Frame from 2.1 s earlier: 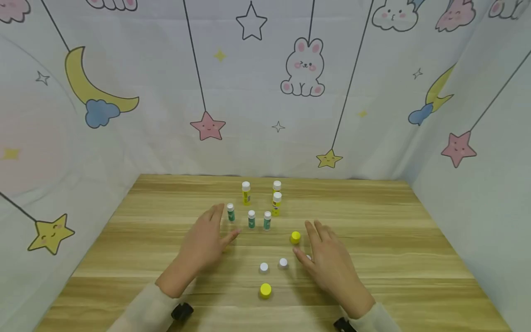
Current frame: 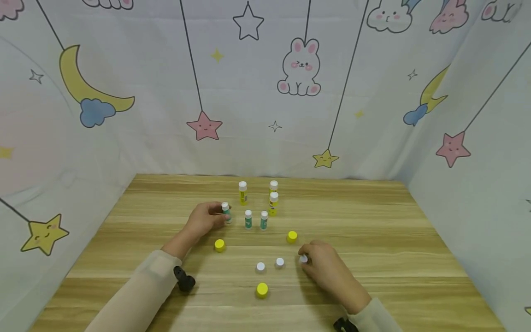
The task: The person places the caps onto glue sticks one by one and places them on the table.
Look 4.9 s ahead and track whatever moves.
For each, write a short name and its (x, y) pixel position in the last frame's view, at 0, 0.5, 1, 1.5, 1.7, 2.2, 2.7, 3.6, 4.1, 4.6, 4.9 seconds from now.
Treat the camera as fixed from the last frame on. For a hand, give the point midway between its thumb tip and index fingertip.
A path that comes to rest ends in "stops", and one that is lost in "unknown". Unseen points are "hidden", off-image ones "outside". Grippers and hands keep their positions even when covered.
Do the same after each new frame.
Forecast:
teal glue stick: (226, 211) (228, 211) (229, 215) (231, 224) (229, 226) (232, 228) (239, 232) (248, 236) (252, 236) (254, 236) (256, 236)
small white glue stick cap: (304, 259) (304, 260) (305, 258) (302, 253) (299, 249) (294, 242) (289, 238) (282, 234) (279, 234) stops
left hand: (226, 211) (227, 211) (228, 215) (232, 224) (231, 226) (232, 229) (238, 230) (246, 234) (248, 236) (251, 235) (253, 234)
right hand: (297, 257) (296, 258) (297, 257) (297, 253) (294, 250) (288, 242) (283, 236) (277, 233) (275, 233) stops

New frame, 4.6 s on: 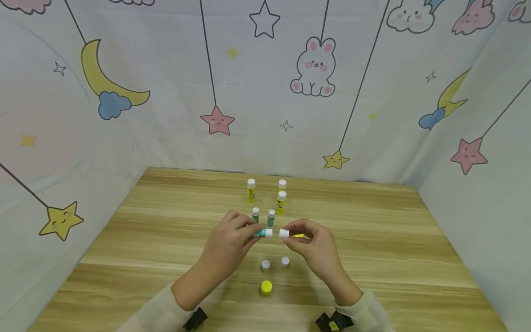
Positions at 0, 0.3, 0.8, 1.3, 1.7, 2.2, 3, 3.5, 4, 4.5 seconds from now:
teal glue stick: (261, 233) (263, 234) (264, 234) (266, 234) (267, 234) stops
left hand: (258, 232) (260, 232) (261, 232) (262, 232) (263, 232) (265, 232) (267, 232) stops

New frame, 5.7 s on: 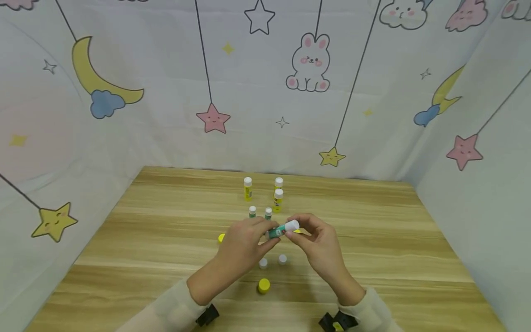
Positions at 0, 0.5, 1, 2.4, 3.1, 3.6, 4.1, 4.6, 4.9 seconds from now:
teal glue stick: (278, 231) (311, 229) (360, 223) (403, 224) stops
small white glue stick cap: (292, 225) (324, 222) (369, 217) (411, 216) stops
left hand: (275, 233) (260, 229) (242, 224) (235, 220) (241, 212) (244, 214) (249, 214) stops
right hand: (284, 226) (314, 222) (357, 216) (399, 216) (406, 213) (380, 218) (349, 226) (334, 232) (331, 233)

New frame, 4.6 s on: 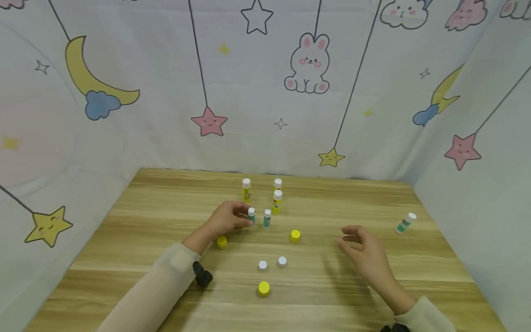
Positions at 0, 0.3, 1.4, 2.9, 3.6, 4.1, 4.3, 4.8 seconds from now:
teal glue stick: (251, 217) (251, 217) (251, 217) (246, 219) (242, 225) (243, 227) stops
small white glue stick cap: (282, 261) (282, 261) (282, 261) (282, 261) (282, 260) (283, 259) (283, 256) (285, 238)
left hand: (249, 217) (249, 217) (249, 217) (244, 221) (243, 227) stops
right hand: (333, 233) (331, 235) (326, 238) (277, 251) (274, 259) (275, 258) (276, 254) (278, 237)

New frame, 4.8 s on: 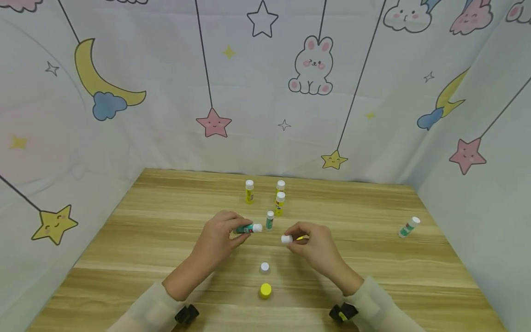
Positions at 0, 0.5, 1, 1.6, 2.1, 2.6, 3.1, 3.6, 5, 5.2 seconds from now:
teal glue stick: (248, 229) (254, 230) (258, 231) (260, 232) (260, 233) (261, 234) (261, 234) (263, 234) (266, 236) (267, 235)
small white glue stick cap: (287, 240) (283, 233) (280, 233) (278, 233) (277, 233) (276, 234) (276, 234) (275, 234) (278, 235) (280, 234)
left hand: (247, 229) (251, 229) (254, 231) (256, 232) (257, 233) (258, 234) (259, 233) (260, 233) (263, 235) (264, 236)

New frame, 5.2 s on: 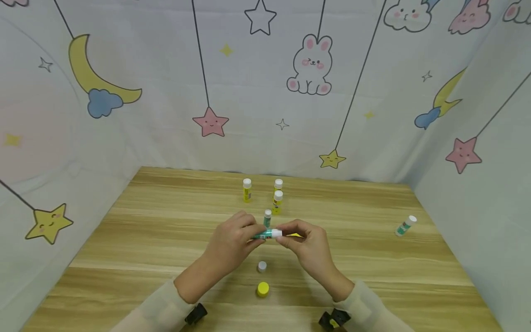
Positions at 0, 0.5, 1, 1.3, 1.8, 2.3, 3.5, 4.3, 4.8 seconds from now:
teal glue stick: (265, 234) (266, 235) (269, 234) (277, 233) (310, 234) (354, 233) (399, 231) stops
small white glue stick cap: (277, 233) (279, 234) (284, 232) (293, 231) (323, 231) (366, 229) (406, 225) stops
left hand: (262, 235) (262, 236) (261, 235) (257, 233) (249, 230) (247, 226) (252, 227) (262, 218) (268, 219)
right hand: (273, 233) (275, 233) (281, 232) (290, 230) (318, 228) (357, 225) (396, 222) stops

